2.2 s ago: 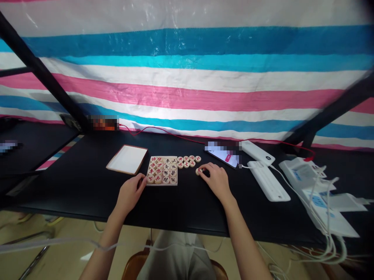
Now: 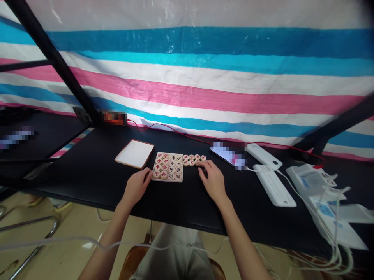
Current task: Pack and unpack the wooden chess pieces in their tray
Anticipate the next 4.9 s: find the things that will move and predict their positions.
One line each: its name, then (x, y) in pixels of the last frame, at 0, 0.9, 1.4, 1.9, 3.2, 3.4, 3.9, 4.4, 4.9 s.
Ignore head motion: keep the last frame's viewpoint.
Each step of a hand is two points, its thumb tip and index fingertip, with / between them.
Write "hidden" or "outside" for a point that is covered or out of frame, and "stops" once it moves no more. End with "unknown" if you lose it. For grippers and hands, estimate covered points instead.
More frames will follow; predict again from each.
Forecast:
round wooden chess piece, red character: hidden hidden hidden hidden (165, 168) (166, 169) (199, 169) (194, 168) (192, 169)
right hand: (200, 169)/(196, 164) (188, 170)/(187, 165) (192, 173)/(192, 174) (193, 172)/(192, 173) (166, 171)/(165, 166) (166, 171)/(166, 166) (201, 172)/(199, 165) (200, 174)/(196, 170) (199, 175)/(194, 170)

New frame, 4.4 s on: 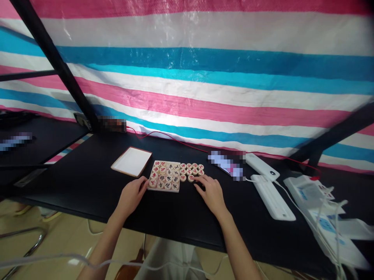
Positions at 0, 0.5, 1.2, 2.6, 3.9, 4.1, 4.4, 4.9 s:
round wooden chess piece, red character: hidden hidden (163, 169) (196, 178) stops
round wooden chess piece, red character: hidden hidden hidden hidden (166, 169) (176, 169) (205, 179) (202, 180)
right hand: (197, 184)/(193, 179) (196, 185)/(191, 179) (164, 173)/(165, 172) (201, 184)/(197, 180) (165, 170)/(166, 171) (177, 171)/(179, 173) (204, 181)/(209, 179) (205, 183)/(206, 181)

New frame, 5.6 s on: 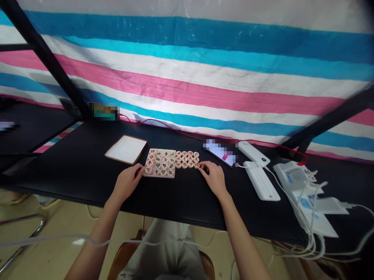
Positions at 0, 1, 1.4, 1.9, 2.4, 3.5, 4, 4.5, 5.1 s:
round wooden chess piece, red character: hidden (148, 169) (147, 169) (150, 169) (170, 168) (178, 171) stops
round wooden chess piece, red character: hidden hidden hidden hidden hidden hidden hidden (152, 163) (178, 169)
right hand: (201, 168)/(199, 166) (149, 171)/(150, 168) (147, 171)/(148, 171) (150, 172)/(150, 173) (167, 170)/(168, 168) (185, 173)/(180, 173) (166, 168)/(161, 164) (152, 169)/(152, 164) (178, 170)/(180, 169)

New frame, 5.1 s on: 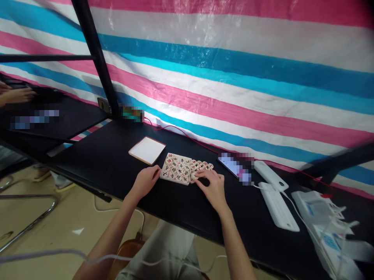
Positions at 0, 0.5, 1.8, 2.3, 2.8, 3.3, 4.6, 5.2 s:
round wooden chess piece, red character: hidden hidden (171, 161) (171, 168) (208, 182) (205, 183) stops
round wooden chess piece, red character: (170, 156) (170, 156) (170, 156) (170, 156) (170, 156) (170, 156) (169, 156) (212, 183)
right hand: (195, 178)/(196, 178) (204, 185)/(202, 183) (173, 166)/(170, 160) (168, 170)/(171, 169) (209, 185)/(208, 183) (210, 188)/(208, 185) (168, 159)/(170, 159) (214, 188)/(212, 185)

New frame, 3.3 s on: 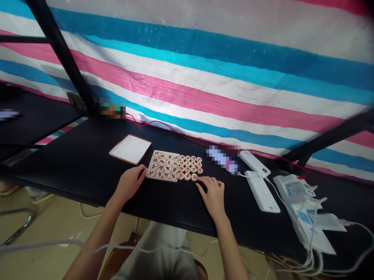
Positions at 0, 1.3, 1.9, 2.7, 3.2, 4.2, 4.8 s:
round wooden chess piece, red character: (156, 153) (155, 154) (201, 177) stops
right hand: (199, 183)/(197, 179) (154, 157)/(156, 156) (203, 182)/(201, 179) (204, 184)/(198, 179) (203, 184)/(197, 180) (175, 177)/(173, 175) (169, 184)/(169, 181)

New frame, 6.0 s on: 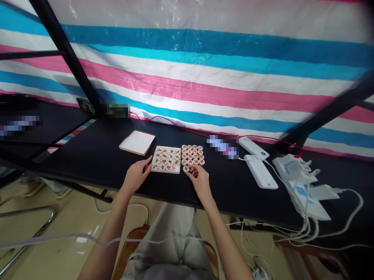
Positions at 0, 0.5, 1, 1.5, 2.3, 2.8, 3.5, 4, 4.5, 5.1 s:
round wooden chess piece, black character: (168, 167) (168, 167) (168, 167) (168, 167) (168, 167) (170, 163) (193, 170) (189, 167) stops
right hand: (187, 172)/(189, 169) (187, 171)/(187, 169) (187, 169)/(186, 170) (186, 169)/(188, 169) (178, 168)/(175, 165) (173, 166)/(170, 162) (195, 174)/(194, 172) (196, 174)/(191, 170) (197, 173)/(193, 169) (197, 173)/(194, 164)

